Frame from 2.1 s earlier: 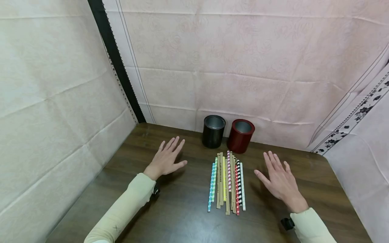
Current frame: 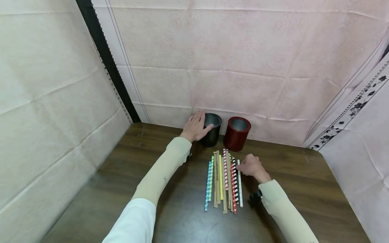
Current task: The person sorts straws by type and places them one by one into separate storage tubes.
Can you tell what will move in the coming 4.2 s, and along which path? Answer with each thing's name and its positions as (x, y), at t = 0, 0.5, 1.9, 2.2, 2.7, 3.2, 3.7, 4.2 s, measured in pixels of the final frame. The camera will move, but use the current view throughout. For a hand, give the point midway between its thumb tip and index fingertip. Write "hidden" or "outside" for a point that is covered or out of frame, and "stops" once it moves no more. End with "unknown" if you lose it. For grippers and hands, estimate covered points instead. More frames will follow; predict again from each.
white patterned straw: (240, 183) (240, 183) (246, 163) (245, 150) (240, 125) (233, 100) (224, 95) (217, 109)
right hand: (238, 170) (237, 170) (243, 148) (243, 134) (241, 107) (236, 84) (230, 85) (221, 99)

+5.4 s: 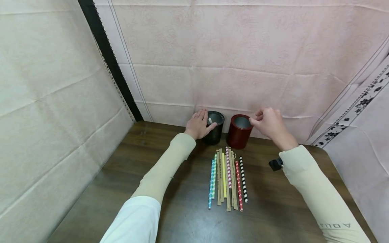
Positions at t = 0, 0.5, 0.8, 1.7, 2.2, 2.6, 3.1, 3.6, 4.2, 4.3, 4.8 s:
black and white striped straw: (243, 180) (243, 180) (243, 180) (243, 179) (246, 178) (246, 177) (249, 172) (252, 161) (253, 143) (253, 138) (246, 113)
right hand: (251, 119) (255, 141) (252, 155) (242, 165) (242, 164) (242, 161) (247, 155) (248, 143) (251, 122) (252, 118) (252, 97)

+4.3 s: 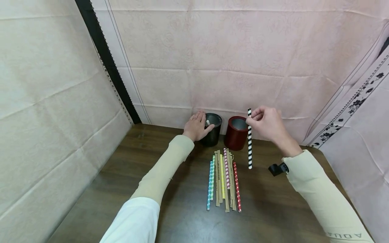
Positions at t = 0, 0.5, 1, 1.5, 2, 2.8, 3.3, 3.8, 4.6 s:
black and white striped straw: (250, 139) (243, 114) (229, 100) (218, 105) (216, 122) stops
right hand: (249, 119) (248, 98) (235, 91) (224, 93) (220, 98) (241, 117) (246, 135) (243, 159) (236, 173)

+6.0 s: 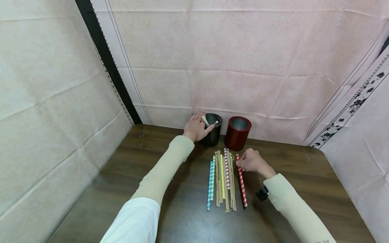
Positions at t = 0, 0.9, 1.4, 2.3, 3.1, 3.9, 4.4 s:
red straw with white pattern: (242, 180) (240, 149) (239, 127) (231, 96) (218, 107) (209, 119) (209, 119)
right hand: (238, 166) (239, 132) (241, 111) (236, 87) (222, 97) (228, 108) (233, 118)

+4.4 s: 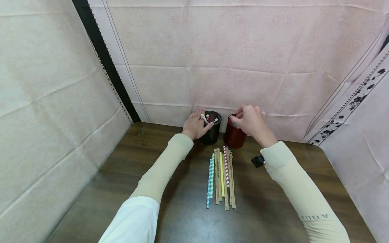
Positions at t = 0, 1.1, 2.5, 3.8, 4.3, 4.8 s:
pink and white striped straw: (227, 167) (227, 167) (226, 167) (227, 165) (230, 165) (233, 163)
right hand: (232, 116) (229, 137) (224, 157) (223, 155) (226, 155) (229, 154)

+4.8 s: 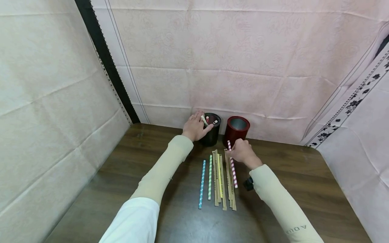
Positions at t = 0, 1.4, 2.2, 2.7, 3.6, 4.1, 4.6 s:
pink and white striped straw: (233, 164) (239, 128) (230, 99) (221, 106) (206, 116) stops
right hand: (229, 156) (237, 117) (233, 93) (225, 99) (230, 110) (230, 122) (228, 138)

